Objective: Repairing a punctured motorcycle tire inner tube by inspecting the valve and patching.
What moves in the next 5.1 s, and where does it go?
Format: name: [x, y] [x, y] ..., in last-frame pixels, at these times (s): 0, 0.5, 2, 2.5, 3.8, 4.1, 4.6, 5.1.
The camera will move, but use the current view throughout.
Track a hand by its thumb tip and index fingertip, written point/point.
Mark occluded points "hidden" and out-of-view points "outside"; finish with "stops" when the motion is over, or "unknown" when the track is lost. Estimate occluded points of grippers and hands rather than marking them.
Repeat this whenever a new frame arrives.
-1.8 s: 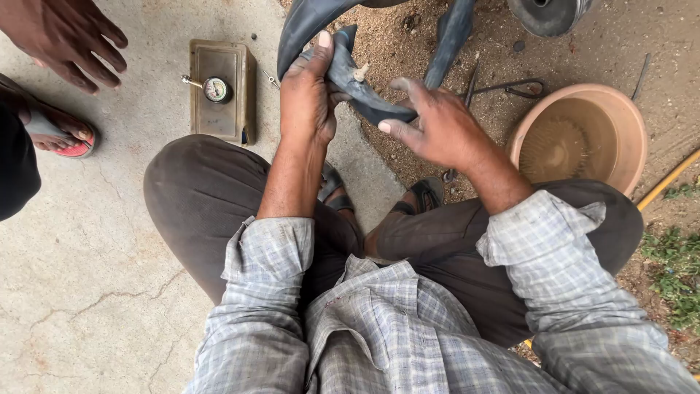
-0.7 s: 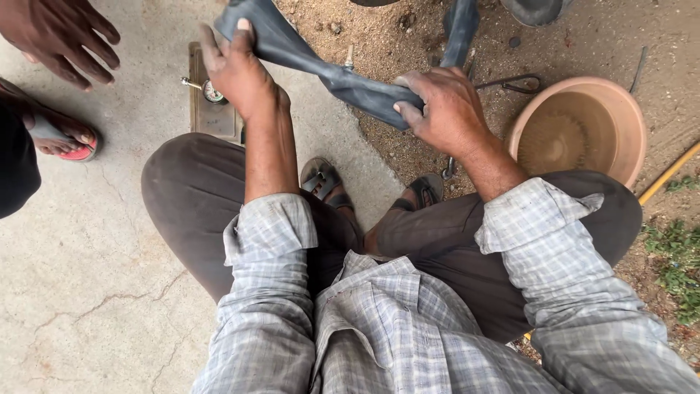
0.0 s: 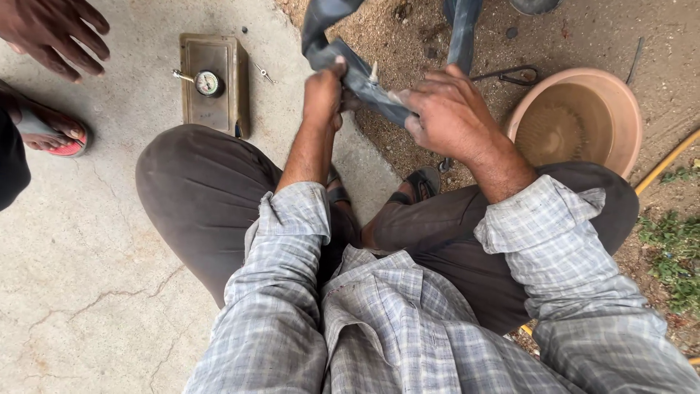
black rubber inner tube: [366, 88] [357, 86] [360, 70] [363, 59] [389, 41] [387, 37] [389, 31] [379, 49]
left hand: [344, 63]/[353, 77] [327, 37]/[327, 45] [350, 29]/[349, 37] [352, 26]/[353, 34] [384, 46]/[372, 36] [384, 45]/[372, 33] [390, 45]/[380, 27] [360, 29]/[375, 37]
right hand: [413, 117]/[395, 93] [399, 136]/[381, 111] [393, 137]/[370, 95] [397, 138]/[379, 92] [424, 51]/[418, 53] [413, 58]/[416, 55] [410, 62]/[418, 56] [391, 101]/[404, 57]

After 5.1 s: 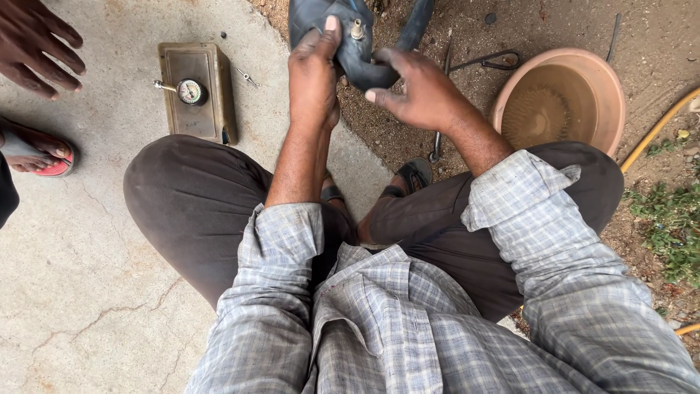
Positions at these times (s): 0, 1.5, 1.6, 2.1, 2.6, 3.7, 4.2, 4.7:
black rubber inner tube: [352, 46] [339, 59] [356, 67] [353, 92] [324, 71] [341, 59] stops
left hand: [331, 28]/[347, 34] [300, 38]/[309, 28] [318, 48]/[338, 53] [295, 47]/[291, 42] [267, 25]/[278, 16] [340, 32]/[333, 12] [319, 28]/[326, 26] [319, 29]/[328, 30]
right hand: [370, 97]/[379, 52] [368, 96]/[383, 79] [382, 93]/[394, 87] [399, 117]/[401, 86] [375, 108]/[359, 80] [377, 131]/[361, 81] [376, 128]/[355, 80] [371, 137]/[359, 75]

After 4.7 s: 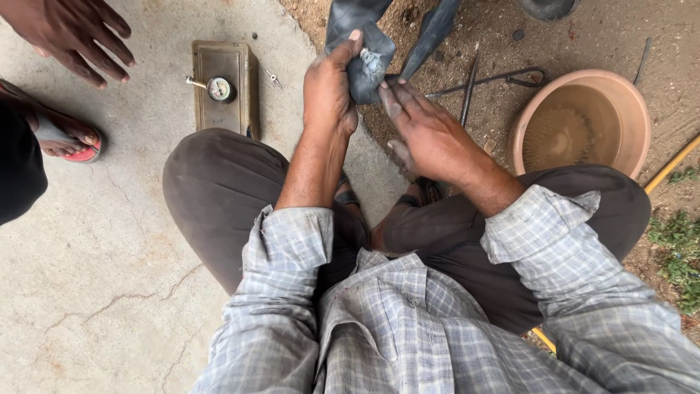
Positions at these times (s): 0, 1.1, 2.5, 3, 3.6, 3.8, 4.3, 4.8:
black rubber inner tube: [369, 66] [392, 74] [393, 43] [399, 40] [403, 54] [402, 53] [397, 47] [395, 45]
left hand: [353, 36]/[361, 38] [385, 57]/[384, 49] [403, 77]/[393, 39] [400, 80]/[395, 78] [392, 80]/[402, 61] [392, 80]/[402, 62] [389, 80]/[394, 65] [394, 81]/[399, 66]
right hand: [393, 144]/[387, 84] [412, 88]/[414, 63] [418, 85]/[423, 58] [423, 69]/[433, 61] [441, 52]/[435, 73] [443, 53]/[437, 73] [427, 74]/[428, 61] [420, 72]/[432, 69]

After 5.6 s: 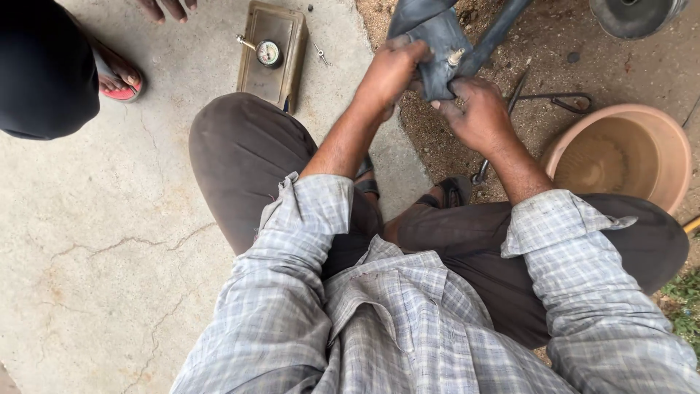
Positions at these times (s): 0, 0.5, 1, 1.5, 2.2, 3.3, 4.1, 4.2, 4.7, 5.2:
black rubber inner tube: [443, 55] [451, 77] [450, 78] [447, 76] [446, 75] [446, 78] [448, 56] [442, 62] [428, 75] [439, 61]
round tire pressure gauge: [268, 53] [255, 50] [344, 89] [352, 111] stops
olive metal toolbox with hinged lid: [272, 57] [272, 57] [272, 57] [259, 67] [264, 47] stops
small silver open-ended wrench: hidden hidden hidden hidden hidden hidden [381, 51] [407, 65] [401, 58] [420, 45]
left hand: [424, 49]/[427, 59] [288, 58]/[254, 36] [345, 106]/[350, 90] [303, 71]/[252, 56] [290, 64]/[284, 70] [279, 64]/[269, 62] [381, 22]/[395, 27] [403, 45]/[415, 52] [398, 46]/[410, 55] [419, 31]/[428, 33]
right hand: [432, 106]/[446, 95] [442, 105]/[450, 100] [441, 105]/[450, 100] [438, 107]/[451, 102] [438, 108]/[447, 101] [435, 111]/[449, 107] [439, 88]/[449, 77] [434, 98]/[443, 87] [434, 119]/[437, 107] [429, 115]/[434, 96]

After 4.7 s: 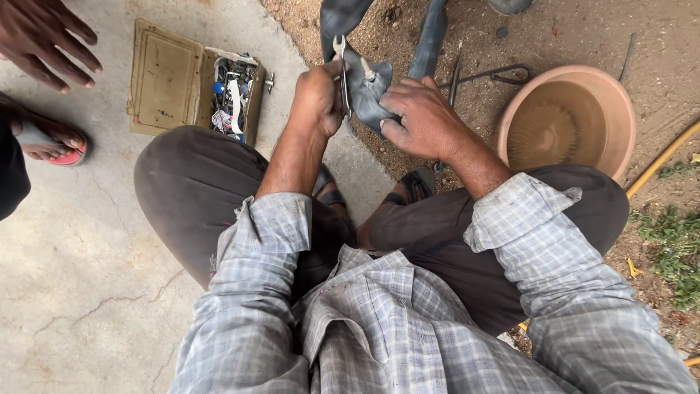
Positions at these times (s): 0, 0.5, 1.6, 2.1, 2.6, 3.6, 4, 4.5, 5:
black rubber inner tube: [372, 88] [377, 74] [389, 47] [367, 48] [378, 85] [355, 53] [356, 35] [366, 29] [368, 35]
small silver open-ended wrench: [343, 77] [355, 64] [376, 60] [427, 56] [396, 107] [458, 70] [422, 77] [391, 98] [397, 90]
left hand: [338, 67]/[351, 72] [350, 51]/[359, 52] [352, 43]/[372, 48] [332, 34]/[342, 32] [342, 61]/[387, 74] [346, 34]/[346, 19] [346, 35]/[345, 23] [363, 42]/[363, 32] [373, 50]/[375, 44]
right hand: [388, 128]/[388, 116] [383, 125]/[383, 106] [379, 67]/[384, 64] [426, 65]/[410, 45] [389, 108]/[381, 83] [444, 70]/[437, 73] [422, 88]/[422, 50] [393, 91]/[386, 96] [400, 89]/[389, 95]

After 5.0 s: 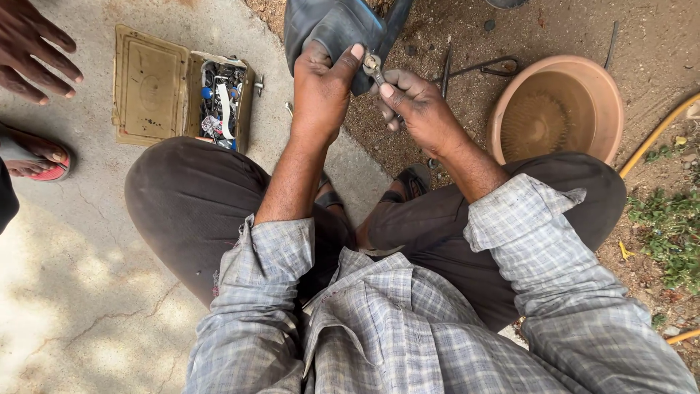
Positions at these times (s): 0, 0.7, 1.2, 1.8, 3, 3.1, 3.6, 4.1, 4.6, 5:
black rubber inner tube: [350, 33] [364, 47] [351, 38] [352, 46] [381, 16] [386, 11] [374, 26] [375, 32] [376, 27] [378, 27]
small silver open-ended wrench: [383, 88] [405, 70] [407, 75] [396, 55] [534, 118] [531, 125] [542, 87] [512, 32] [465, 37] [468, 40]
left hand: [356, 48]/[358, 42] [362, 78]/[361, 78] [343, 46]/[347, 38] [335, 47]/[340, 43] [379, 41]/[377, 58] [391, 43]/[399, 40] [377, 57]/[379, 54] [381, 62]/[383, 62] [380, 62]/[380, 65] [380, 59]/[378, 59]
right hand: [386, 86]/[376, 93] [419, 72]/[415, 70] [401, 72]/[395, 67] [401, 81]/[399, 79] [518, 128]/[514, 131] [510, 131]/[506, 134] [529, 98]/[523, 104] [484, 15]/[459, 31] [439, 31]/[420, 45] [450, 34]/[432, 50]

